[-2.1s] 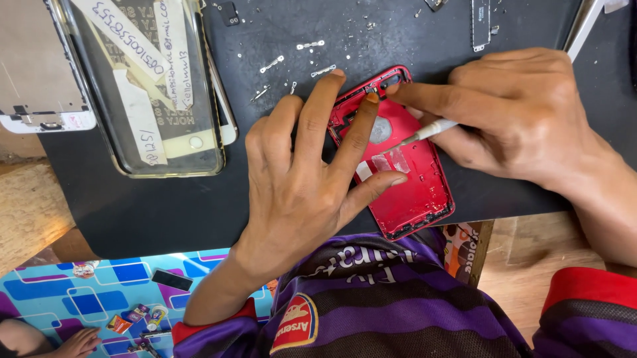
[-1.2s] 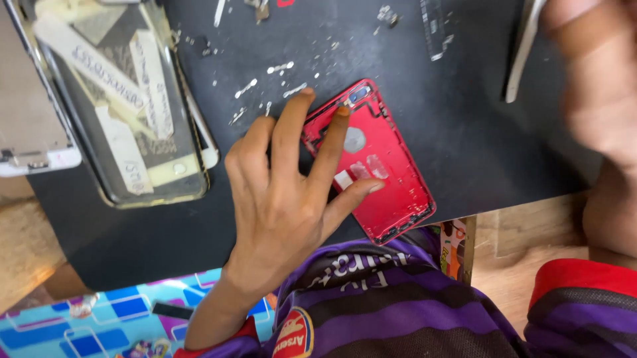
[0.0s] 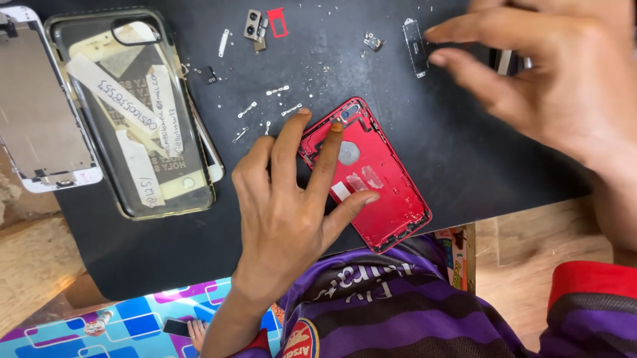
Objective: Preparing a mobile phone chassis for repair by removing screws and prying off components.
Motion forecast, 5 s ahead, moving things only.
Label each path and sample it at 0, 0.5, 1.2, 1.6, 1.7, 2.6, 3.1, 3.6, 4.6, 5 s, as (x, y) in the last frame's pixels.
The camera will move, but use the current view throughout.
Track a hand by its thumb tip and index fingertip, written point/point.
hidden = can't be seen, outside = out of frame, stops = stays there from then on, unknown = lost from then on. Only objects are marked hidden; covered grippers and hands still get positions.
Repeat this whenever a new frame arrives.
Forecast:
small metal bracket: (372, 42) (374, 42) (364, 83) (339, 121) (338, 121) (339, 120) (338, 119) (337, 119) (333, 122) (328, 126)
left hand: (379, 185)/(336, 133) (380, 188)/(337, 132) (369, 179)/(323, 126) (359, 170)/(324, 138) (360, 170)/(326, 137) (363, 171)/(329, 135) (362, 174)/(328, 137) stops
right hand: (448, 56)/(445, 32) (389, 58)/(396, 37) (380, 93)/(375, 71) (360, 122)/(350, 111) (359, 124)/(350, 111) (357, 120)/(354, 110) (348, 125)/(359, 117) (350, 125)/(357, 119) (344, 120)/(335, 122) (347, 117)/(355, 123)

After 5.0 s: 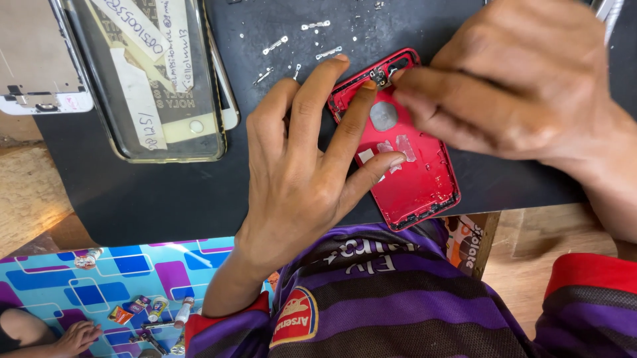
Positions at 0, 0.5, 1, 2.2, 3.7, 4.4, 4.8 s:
right hand: (398, 67)/(407, 77) (390, 76)/(401, 74) (389, 77)/(399, 74) (413, 83)/(416, 64) (426, 65)/(424, 57) (439, 51)/(433, 45) (431, 63)/(422, 67)

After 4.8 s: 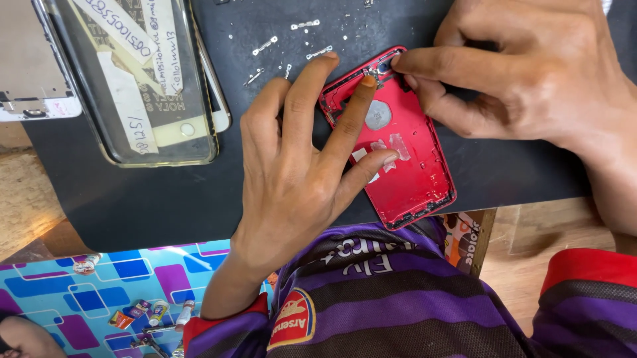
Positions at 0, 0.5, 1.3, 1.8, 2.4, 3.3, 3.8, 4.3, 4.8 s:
silver precision screwdriver with red cap: (597, 38) (597, 38) (597, 38) (597, 38) (597, 38) (597, 38) (597, 38) (597, 38) outside
right hand: (421, 63)/(411, 68) (411, 55)/(410, 64) (453, 36)/(437, 21) (412, 56)/(408, 66) (401, 66)/(398, 68) (395, 73)/(391, 68) unknown

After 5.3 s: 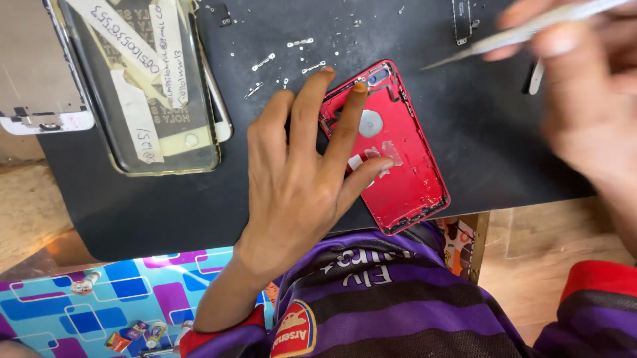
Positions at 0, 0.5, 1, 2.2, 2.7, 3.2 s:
silver precision screwdriver with red cap: (542, 24) (483, 71) (473, 81) outside outside outside
right hand: (553, 38)/(551, 13) (437, 90)/(477, 73) (425, 97)/(460, 81) outside outside outside

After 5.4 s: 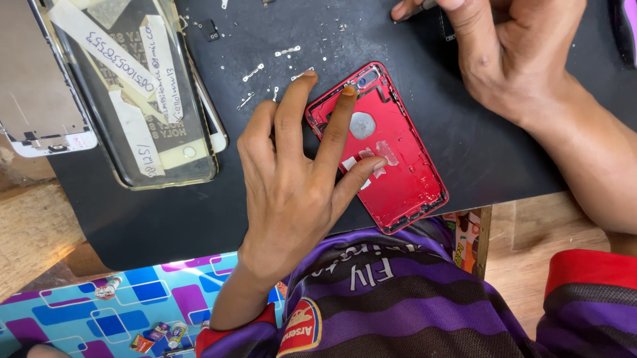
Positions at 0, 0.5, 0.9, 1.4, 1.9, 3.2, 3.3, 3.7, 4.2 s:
silver precision screwdriver with red cap: hidden hidden hidden (436, 51) (414, 45) (423, 67) (423, 71) (418, 77) (407, 77)
left hand: (386, 148)/(351, 96) (385, 151)/(351, 95) (384, 147)/(350, 95) (351, 132)/(350, 93) (408, 157)/(340, 97) (415, 152)/(336, 102) (412, 151)/(335, 101) (408, 152)/(336, 104) (412, 151)/(342, 99)

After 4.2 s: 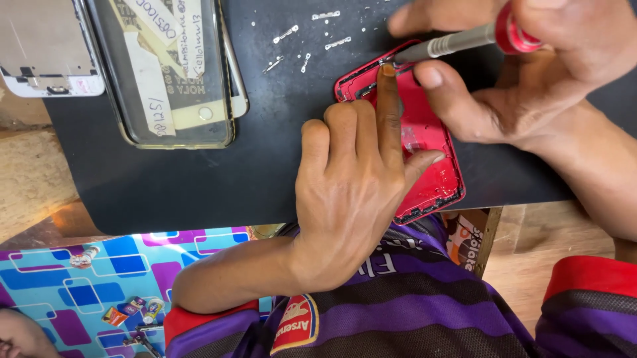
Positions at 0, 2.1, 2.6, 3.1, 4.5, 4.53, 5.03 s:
silver precision screwdriver with red cap: (463, 41) hidden hidden (482, 7) (494, 34) (495, 34) (500, 32)
left hand: (437, 135)/(371, 68) (432, 136)/(384, 74) (437, 133)/(392, 73) (421, 130)/(399, 86) (400, 112)/(398, 101) (400, 112)/(398, 101) (409, 118)/(395, 91)

